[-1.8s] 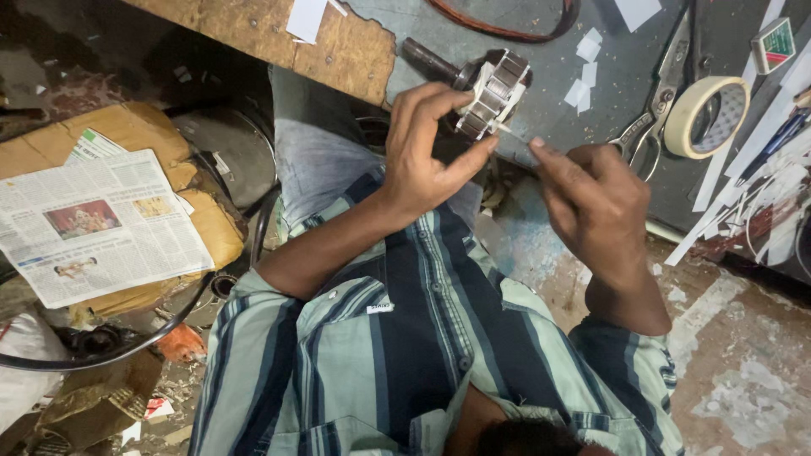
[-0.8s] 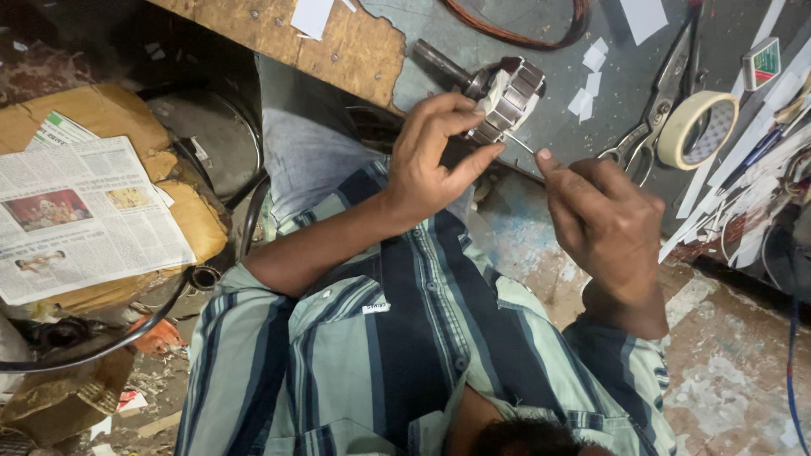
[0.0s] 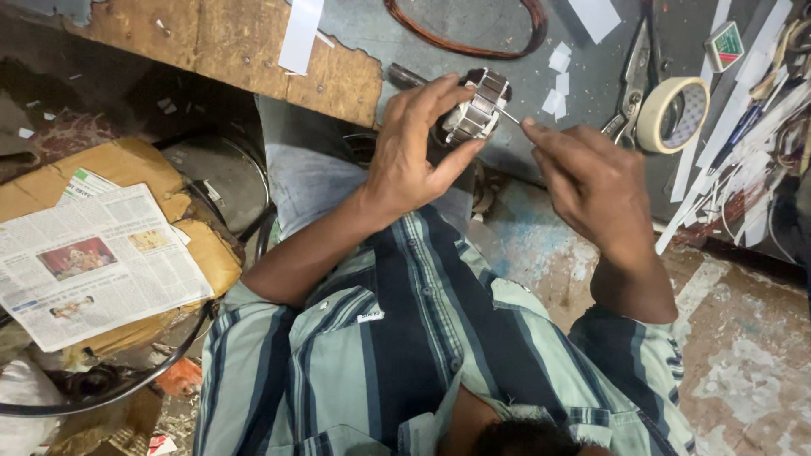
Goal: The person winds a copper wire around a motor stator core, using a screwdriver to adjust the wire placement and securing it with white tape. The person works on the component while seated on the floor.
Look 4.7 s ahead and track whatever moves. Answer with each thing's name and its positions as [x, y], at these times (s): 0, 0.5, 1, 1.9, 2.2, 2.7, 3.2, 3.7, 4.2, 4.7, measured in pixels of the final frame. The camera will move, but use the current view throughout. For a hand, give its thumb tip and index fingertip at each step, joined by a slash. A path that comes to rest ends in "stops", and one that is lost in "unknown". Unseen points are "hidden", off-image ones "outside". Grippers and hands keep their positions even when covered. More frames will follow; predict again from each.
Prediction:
copper wire coil: [466, 32] [466, 32] [466, 32] [466, 32] [508, 22] outside [532, 89] [581, 10] [496, 63] [518, 124]
green-handled screwdriver: [512, 119] [610, 152] [525, 143] [614, 81] [632, 85] stops
left hand: [477, 144]/[450, 73] [450, 105]/[454, 71] [461, 118]/[457, 103] outside outside outside [345, 62]/outside [378, 3]/outside [455, 101]/[475, 74] [432, 135]/[447, 122]
right hand: [537, 151]/[529, 127] [569, 140]/[578, 123] [501, 133]/[513, 124] [595, 88]/[623, 52] [502, 138]/[561, 67] [455, 142]/[537, 45] [554, 15]/outside outside [634, 30]/[585, 29] [502, 228]/[538, 164]

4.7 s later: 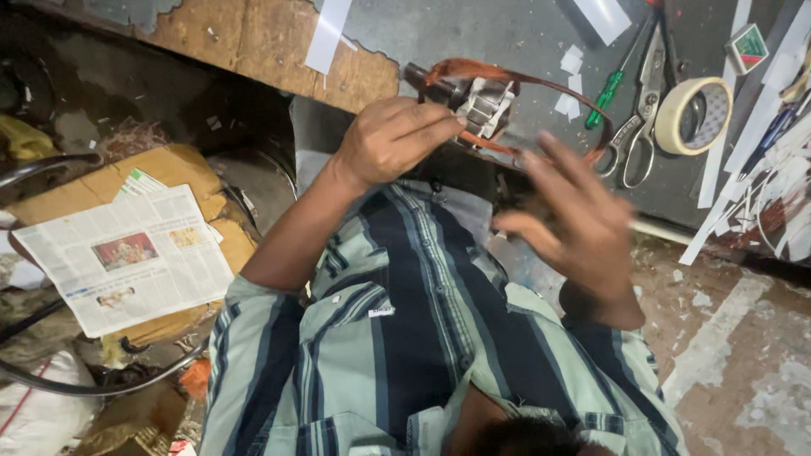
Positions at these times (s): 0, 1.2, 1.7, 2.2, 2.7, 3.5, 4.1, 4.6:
copper wire coil: [513, 111] [516, 104] [539, 121] [538, 120] [500, 104] [489, 100] [474, 124] [488, 138]
left hand: [442, 135]/[455, 121] [450, 119]/[455, 100] [477, 79]/[507, 55] [492, 88]/[522, 63] [478, 76]/[483, 60] [480, 78]/[477, 67] [479, 75]/[477, 66] [456, 125]/[486, 66]
right hand: [510, 221]/[542, 158] [497, 148]/[509, 141] [617, 153]/[630, 135] [568, 100]/[556, 92] [531, 109]/[532, 92] [522, 104]/[525, 91] [524, 99]/[523, 91] [498, 163]/[515, 94]

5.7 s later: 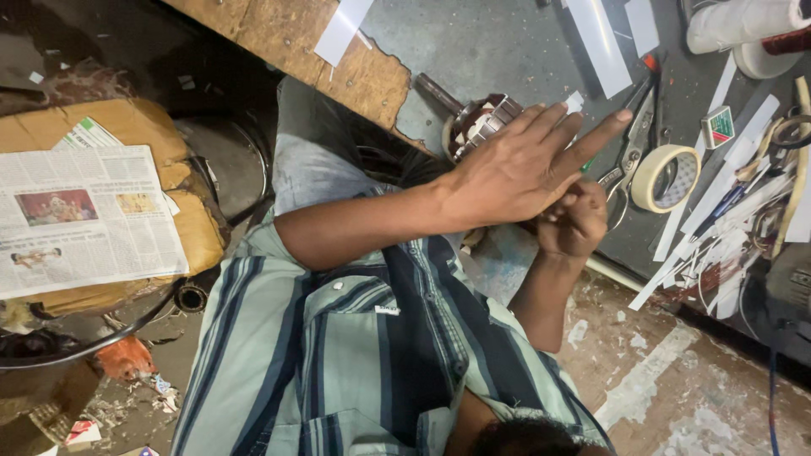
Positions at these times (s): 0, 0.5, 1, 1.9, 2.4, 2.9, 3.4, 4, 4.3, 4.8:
motor stator core with shaft: [482, 125] [480, 125] [489, 131] [511, 130] [511, 130] [511, 130] [511, 130] [522, 136] [519, 139] [526, 139]
copper wire coil: hidden [586, 187] [539, 167] [577, 206] [534, 194] [504, 196] [498, 186] [530, 153] [549, 137] [536, 163]
left hand: [584, 180]/[611, 115] [582, 179]/[610, 113] [436, 129]/[450, 109] [561, 191]/[563, 183] [500, 218]/[505, 208] [483, 159]/[492, 163] [476, 150]/[500, 143] [493, 126]/[525, 101] [499, 130]/[543, 104] [495, 125]/[542, 115]
right hand: [578, 198]/[571, 191] [607, 208]/[597, 211] [606, 211]/[591, 213] [521, 232]/[495, 200] [547, 177]/[540, 147] [509, 168]/[517, 163] [510, 172]/[521, 169] [536, 169]/[537, 164] [526, 152]/[552, 125] [551, 163]/[553, 152]

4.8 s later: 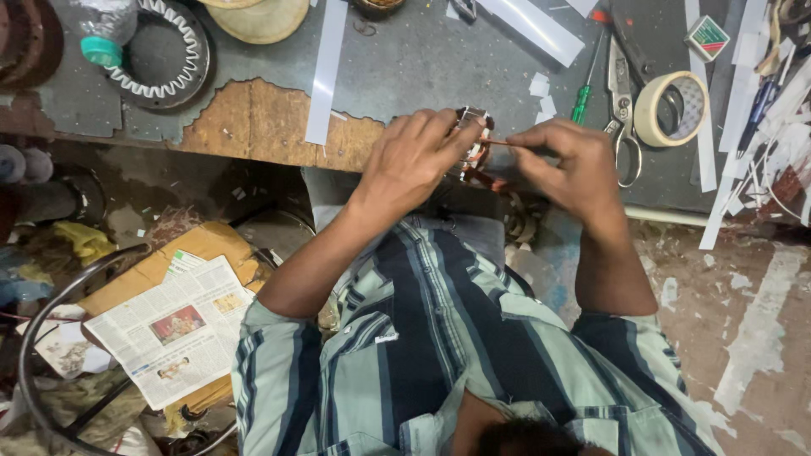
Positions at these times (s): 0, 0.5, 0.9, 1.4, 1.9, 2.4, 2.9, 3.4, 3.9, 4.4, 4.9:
motor stator core with shaft: [470, 142] [469, 146] [463, 148] [459, 148] [450, 149] [448, 145] [448, 145] [448, 145] [454, 145] [458, 148] [459, 150]
copper wire coil: [494, 157] [479, 139] [471, 136] [475, 151] [482, 166] stops
small white paper piece: [542, 119] [542, 119] [542, 119] [542, 119] [542, 119] [542, 119] [504, 168] [468, 212] [489, 142] [476, 142] [473, 142]
small white paper piece: [550, 126] [550, 126] [550, 126] [550, 126] [535, 133] [560, 152] stops
left hand: [442, 140]/[475, 114] [454, 142]/[465, 118] [443, 138]/[448, 126] [444, 137]/[445, 129] [416, 143]/[422, 127] [449, 226]/[450, 212] [471, 241]/[481, 221] [456, 221]/[462, 202] [431, 150]/[432, 133] [440, 140]/[442, 128] [442, 141]/[444, 130]
right hand: [513, 149]/[512, 137] [487, 149]/[490, 135] [487, 149]/[488, 137] [492, 152]/[479, 142] [541, 169]/[540, 144] [515, 190]/[557, 144] [485, 231]/[492, 222] [476, 220]/[482, 205] [503, 156]/[507, 150] [486, 148]/[491, 142] [486, 145]/[489, 140]

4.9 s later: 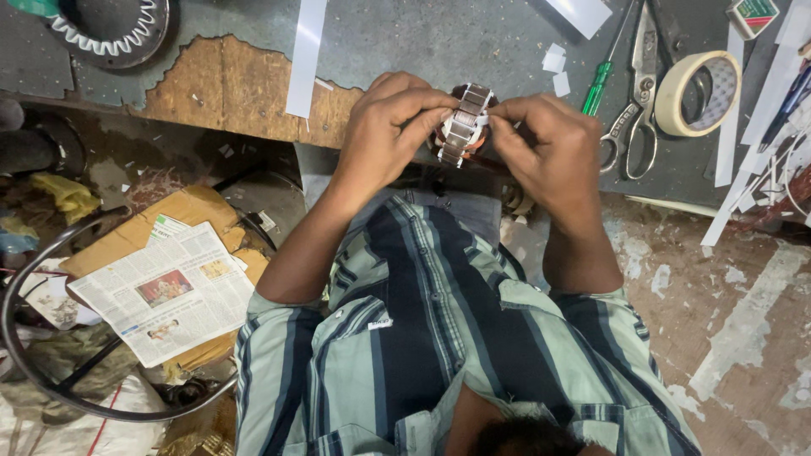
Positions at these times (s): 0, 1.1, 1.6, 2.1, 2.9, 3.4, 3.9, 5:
motor stator core with shaft: [464, 124] [456, 117] [456, 117] [456, 117] [457, 111] [454, 110] [452, 126] [453, 130]
copper wire coil: [482, 144] [482, 144] [482, 144] [482, 144] [482, 144] [484, 138] [487, 131] [500, 143]
small white paper piece: [561, 84] [542, 81] [485, 198] [485, 191] [471, 135] [467, 131] hidden hidden
left hand: [444, 113]/[448, 100] [410, 132]/[422, 104] [471, 200]/[481, 183] [469, 197]/[470, 182] [446, 138]/[439, 88] [447, 138]/[441, 90] [443, 132]/[449, 96] [469, 136]/[483, 87]
right hand: [494, 119]/[498, 113] [519, 137]/[539, 93] [492, 204]/[499, 190] [488, 198]/[494, 187] [480, 144]/[481, 133] [472, 142]/[472, 132] [470, 145]/[496, 116] [530, 127]/[522, 120]

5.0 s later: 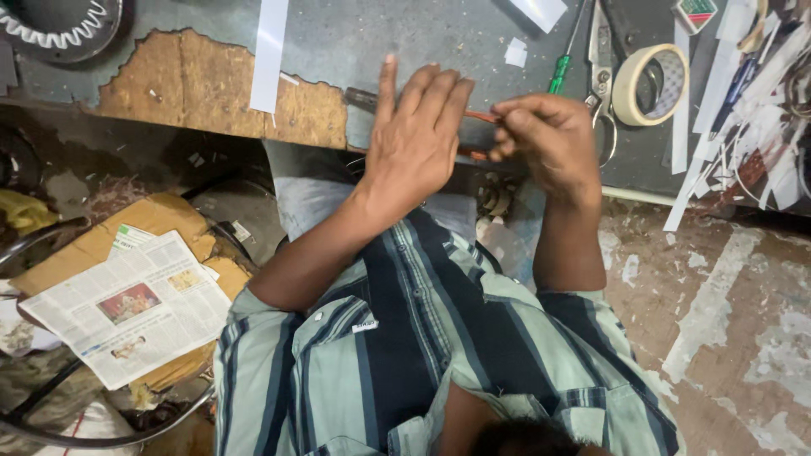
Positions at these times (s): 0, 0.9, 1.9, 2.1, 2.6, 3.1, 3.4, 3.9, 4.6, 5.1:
motor stator core with shaft: [437, 117] [439, 122] [421, 99] [434, 107] [434, 107] [450, 108] [451, 110] [452, 118] [428, 118] [428, 118]
copper wire coil: [482, 132] [485, 144] [501, 148] [494, 154] [473, 170] [451, 166] [446, 160] [441, 164] [423, 139] [423, 139]
small white paper piece: [516, 56] [516, 56] [516, 56] [516, 56] [516, 56] [516, 56] [516, 56] [516, 56] [516, 56] [475, 174]
left hand: [451, 125]/[464, 76] [467, 124]/[477, 95] [487, 141]/[492, 113] [490, 166]/[498, 149] [451, 181]/[457, 171] [431, 156]/[435, 138] [411, 151]/[428, 134] [409, 147]/[421, 136] [395, 143]/[367, 71] [447, 216]/[451, 203]
right hand: [509, 116]/[501, 110] [506, 137]/[504, 131] [455, 186]/[465, 147] [459, 162]/[468, 132] [462, 151]/[471, 136] [461, 155]/[470, 144] [466, 158]/[471, 144] [460, 166]/[466, 150] [492, 111]/[502, 90] [477, 191]/[484, 180]

